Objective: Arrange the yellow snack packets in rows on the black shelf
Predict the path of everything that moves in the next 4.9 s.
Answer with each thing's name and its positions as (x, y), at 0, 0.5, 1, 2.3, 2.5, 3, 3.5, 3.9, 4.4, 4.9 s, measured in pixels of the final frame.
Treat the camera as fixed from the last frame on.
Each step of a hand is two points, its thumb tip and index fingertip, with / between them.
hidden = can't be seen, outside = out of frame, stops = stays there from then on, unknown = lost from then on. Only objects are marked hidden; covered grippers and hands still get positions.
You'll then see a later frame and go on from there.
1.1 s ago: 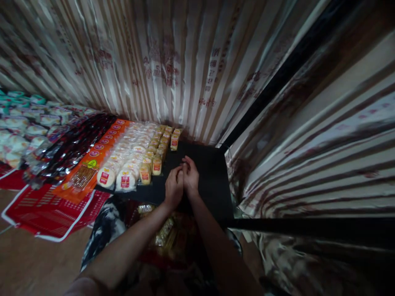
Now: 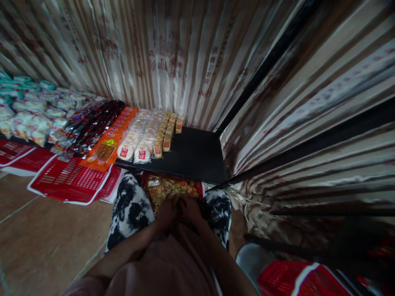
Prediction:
yellow snack packet: hidden (177, 191) (173, 193) (182, 134) (181, 131) stops
left hand: (176, 204)/(176, 203) (173, 199)/(176, 199) (169, 191)/(173, 190) (183, 141)/(183, 138) (183, 138)/(182, 135) (183, 137)/(181, 133) (183, 138)/(180, 133) (184, 141)/(182, 136) (186, 178)/(188, 172) (173, 201)/(176, 196)
right hand: (183, 202)/(179, 197) (181, 195)/(182, 184) (174, 198)/(171, 191) (183, 138)/(183, 136) (182, 135)/(183, 131) (181, 133)/(183, 129) (180, 134)/(181, 130) (183, 138)/(183, 133) (187, 173)/(181, 165) (180, 197)/(176, 192)

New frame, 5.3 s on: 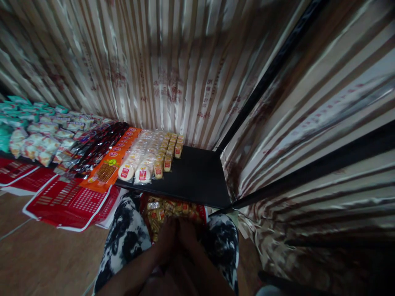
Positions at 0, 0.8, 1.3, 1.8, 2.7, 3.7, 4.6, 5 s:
yellow snack packet: hidden hidden hidden (177, 212) (181, 202) (181, 201) (181, 189) (184, 175)
left hand: (174, 228)/(177, 221) (175, 225)/(179, 221) (174, 223)/(177, 216) (168, 219)/(174, 207) (176, 201)/(172, 192) (175, 194)/(175, 189) (180, 197)/(177, 190) (177, 188)/(178, 178)
right hand: (181, 224)/(177, 221) (180, 218)/(176, 216) (181, 215)/(178, 211) (184, 213)/(184, 208) (184, 211)/(184, 200) (188, 210)/(182, 202) (186, 190)/(192, 183) (184, 178)/(189, 172)

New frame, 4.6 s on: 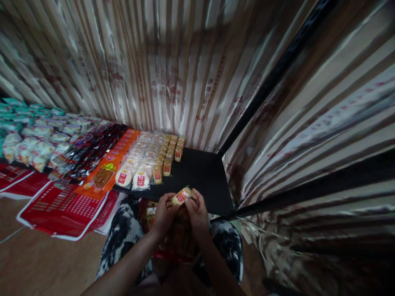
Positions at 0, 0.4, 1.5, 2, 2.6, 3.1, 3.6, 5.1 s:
yellow snack packet: (181, 197) (184, 181) (178, 159) stops
left hand: (179, 205)/(177, 197) (177, 195)/(178, 184) (179, 179)/(181, 167) (183, 182)/(184, 171) unknown
right hand: (187, 199)/(193, 190) (184, 184)/(189, 177) (180, 161)/(181, 156) (180, 161)/(180, 160) (186, 187)/(185, 182) (175, 239)/(174, 239) (169, 235)/(165, 226) (181, 212)/(182, 202)

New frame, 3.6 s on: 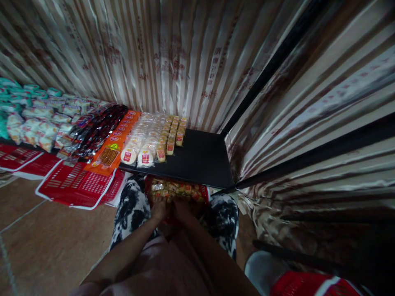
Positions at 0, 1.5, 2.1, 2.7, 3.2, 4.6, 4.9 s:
yellow snack packet: hidden (184, 179) (183, 156) (181, 146) stops
left hand: (167, 205)/(167, 199) (176, 186)/(179, 180) (179, 168)/(181, 159) (180, 157)/(182, 149) (179, 157)/(181, 149) (181, 187)/(186, 187) (182, 207)/(184, 203)
right hand: (174, 206)/(170, 199) (185, 185)/(186, 177) (186, 158)/(186, 155) (183, 148)/(184, 144) (182, 147)/(183, 145) (186, 183)/(181, 179) (186, 204)/(183, 201)

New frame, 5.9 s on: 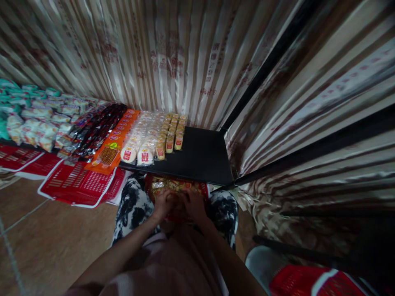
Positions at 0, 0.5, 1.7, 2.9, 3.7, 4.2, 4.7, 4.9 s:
yellow snack packet: hidden (174, 187) (177, 147) stops
yellow snack packet: hidden hidden hidden hidden hidden hidden (177, 183) (180, 171)
left hand: (169, 201)/(175, 194) (170, 191)/(179, 180) (175, 164)/(180, 154) (183, 193)/(187, 186) (186, 192)/(189, 184) (182, 198)/(183, 191) (175, 191)/(174, 183) (174, 178)/(175, 171)
right hand: (183, 195)/(180, 192) (180, 192)/(175, 186) (181, 151)/(182, 148) (190, 189)/(188, 184) (191, 189)/(188, 185) (187, 196)/(185, 190) (182, 189)/(180, 182) (182, 176)/(181, 170)

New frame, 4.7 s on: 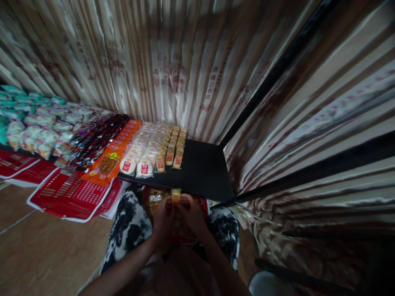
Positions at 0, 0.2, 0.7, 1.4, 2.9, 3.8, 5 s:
yellow snack packet: (176, 197) (179, 185) (178, 168) stops
yellow snack packet: hidden hidden hidden hidden hidden (176, 201) (171, 188)
left hand: (173, 207)/(173, 198) (174, 193)/(175, 185) (173, 177)/(176, 168) (172, 180)/(177, 171) (170, 216)/(175, 212) (172, 200)/(174, 190) (176, 192)/(169, 185)
right hand: (181, 204)/(179, 197) (181, 191)/(181, 184) (180, 171)/(181, 165) (181, 170)/(181, 165) unknown

